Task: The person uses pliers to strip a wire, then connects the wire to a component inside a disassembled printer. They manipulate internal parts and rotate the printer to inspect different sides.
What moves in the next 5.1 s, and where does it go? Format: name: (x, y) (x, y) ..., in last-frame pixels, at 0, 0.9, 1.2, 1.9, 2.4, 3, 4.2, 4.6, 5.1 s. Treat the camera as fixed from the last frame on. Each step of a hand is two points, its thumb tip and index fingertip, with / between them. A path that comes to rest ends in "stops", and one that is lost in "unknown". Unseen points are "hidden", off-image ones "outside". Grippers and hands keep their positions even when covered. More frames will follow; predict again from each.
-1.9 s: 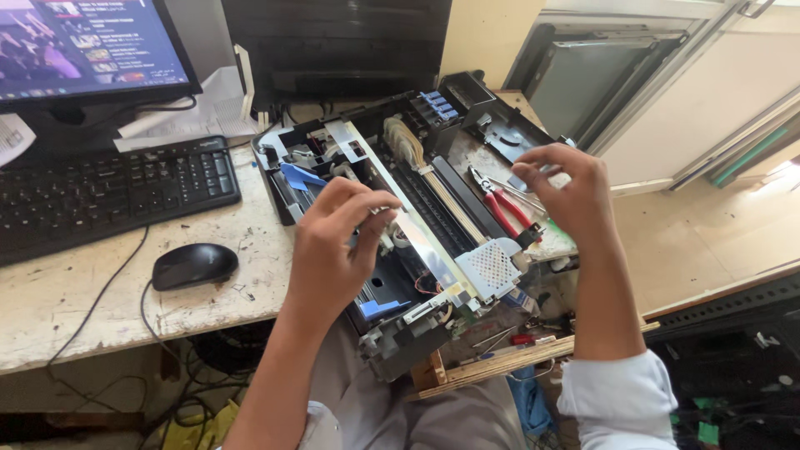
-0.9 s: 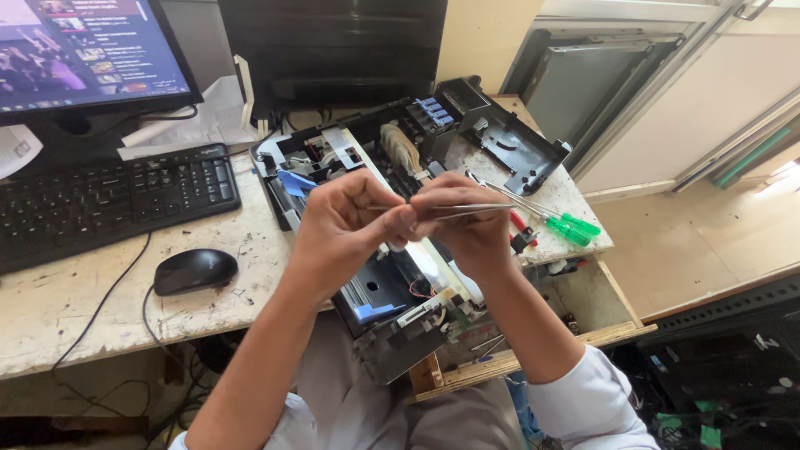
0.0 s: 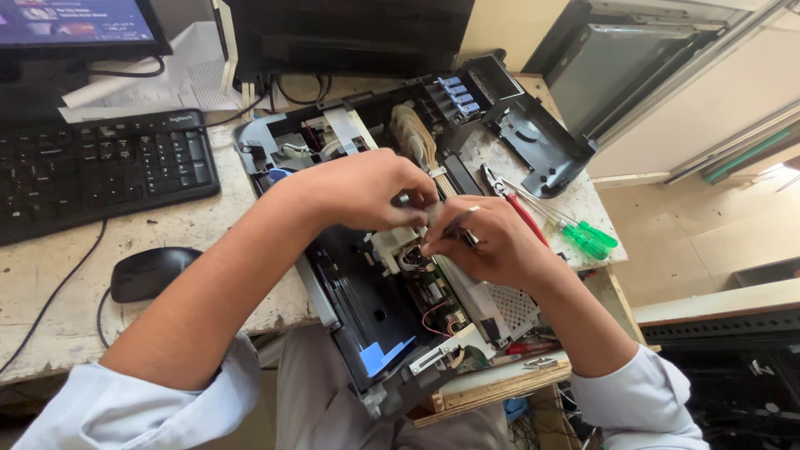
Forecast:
metal tweezers: (455, 225) (443, 235) (428, 246) (431, 238) (432, 236) (419, 244) (432, 236) (431, 239) (434, 234)
left hand: (418, 227)/(426, 210) (398, 231)/(416, 209) (393, 225)/(411, 214) (388, 219)/(416, 207) (385, 216)/(417, 210) (382, 213)/(414, 214) (370, 213)/(415, 208) (375, 214)/(418, 207) (389, 226)/(419, 211)
right hand: (425, 248)/(435, 239) (420, 254)/(421, 243) (418, 260)/(419, 253) (417, 259)/(419, 249) (416, 254)/(419, 249) (414, 262)/(414, 248) (417, 253)/(418, 248) (418, 258)/(421, 250) (417, 264)/(421, 242)

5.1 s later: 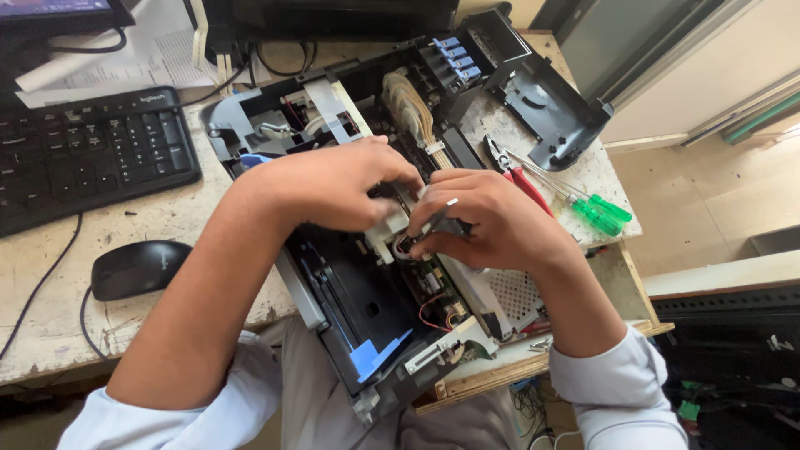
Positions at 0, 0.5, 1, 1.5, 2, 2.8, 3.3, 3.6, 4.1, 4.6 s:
metal tweezers: (432, 221) (445, 219) (443, 218) (445, 204) (455, 202) (454, 211) (454, 214) (454, 210) (450, 213) (451, 232)
left hand: (384, 211)/(417, 193) (390, 235)/(411, 198) (385, 240)/(406, 200) (398, 257)/(402, 209) (398, 249)/(411, 201) (374, 221)/(405, 199) (369, 219)/(399, 203) (366, 229)/(397, 208) (372, 226)/(403, 198) (373, 233)/(408, 202)
right hand: (414, 255)/(418, 231) (422, 241)/(424, 224) (420, 245)/(420, 221) (421, 233)/(430, 215) (425, 229)/(438, 216) (425, 227)/(434, 204) (426, 227)/(429, 212) (423, 231)/(432, 210) (423, 229)/(431, 212) (433, 247)/(428, 239)

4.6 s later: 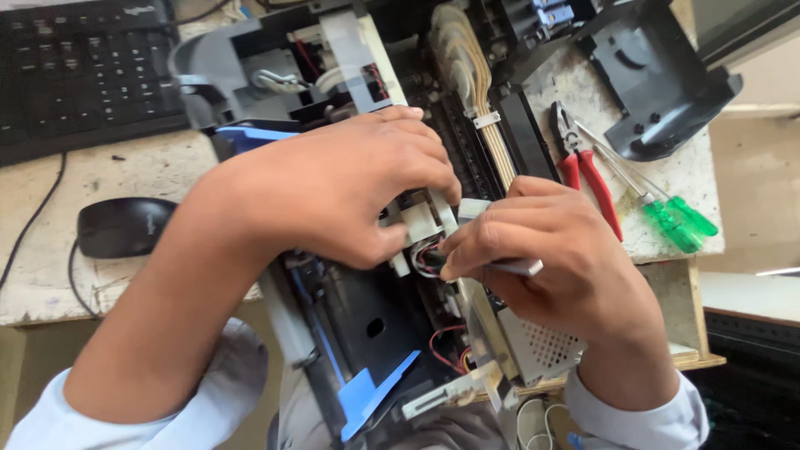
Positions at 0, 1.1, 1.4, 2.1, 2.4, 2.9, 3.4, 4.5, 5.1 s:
metal tweezers: (495, 264) (464, 238) (454, 227) hidden hidden hidden hidden hidden hidden
left hand: (391, 236)/(446, 202) (414, 242)/(425, 194) (402, 247)/(438, 195) (400, 249)/(434, 205) (403, 247)/(429, 209) (405, 247)/(422, 215) (399, 256)/(423, 217) (404, 256)/(423, 220) (396, 253)/(415, 228)
right hand: (465, 274)/(462, 269) (449, 263)/(440, 236) (441, 248)/(456, 209) (464, 274)/(462, 263) (454, 276)/(456, 264) (445, 274)/(451, 262) (451, 274)/(446, 266) (440, 294)/(451, 278) (443, 291)/(455, 278)

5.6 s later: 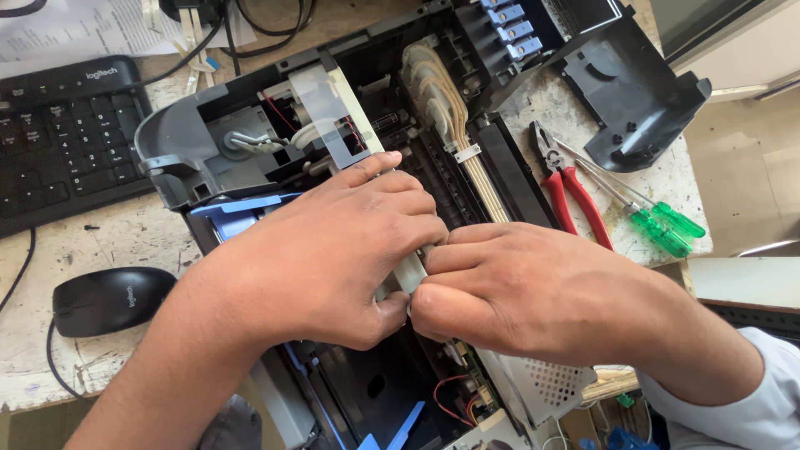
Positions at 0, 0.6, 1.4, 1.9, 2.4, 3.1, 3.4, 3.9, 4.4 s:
metal tweezers: hidden hidden hidden hidden hidden hidden hidden (474, 356) (525, 430)
left hand: (399, 299)/(413, 269) (390, 304)/(411, 271) (401, 301)/(422, 264) (400, 299)/(420, 266) (394, 299)/(417, 266) (395, 300)/(420, 267) (393, 300)/(411, 270) (388, 311)/(419, 256) (414, 367)/(406, 341)
right hand: (448, 337)/(459, 319) (441, 344)/(446, 327) (450, 346)/(459, 323) (452, 342)/(455, 320) (441, 344)/(445, 326) (449, 344)/(445, 325) (449, 346)/(451, 323) (450, 366)/(456, 357) (501, 412)/(505, 416)

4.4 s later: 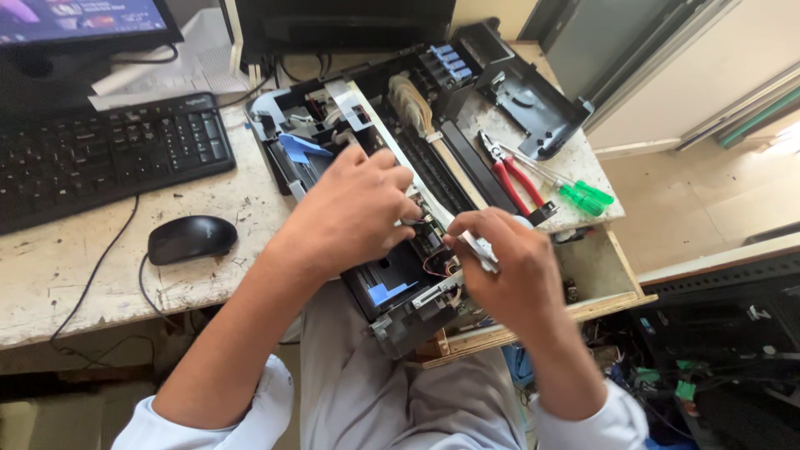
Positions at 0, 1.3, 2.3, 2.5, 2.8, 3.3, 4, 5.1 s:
metal tweezers: (472, 245) (475, 238) (478, 235) (482, 235) (476, 234) (549, 251) (456, 248) (423, 224)
left hand: (407, 238)/(400, 225) (400, 210)/(404, 206) (400, 242)/(391, 240) (407, 231)/(410, 225) (418, 236)/(400, 209) (395, 223)/(406, 208) (399, 216)/(416, 209) (394, 214)/(423, 187)
right hand: (459, 244)/(458, 233) (444, 254)/(472, 237) (467, 237)/(478, 242) (470, 235)/(478, 240) (465, 237)/(471, 227) (485, 243)/(495, 222) (437, 245)/(443, 238) (425, 234)/(418, 221)

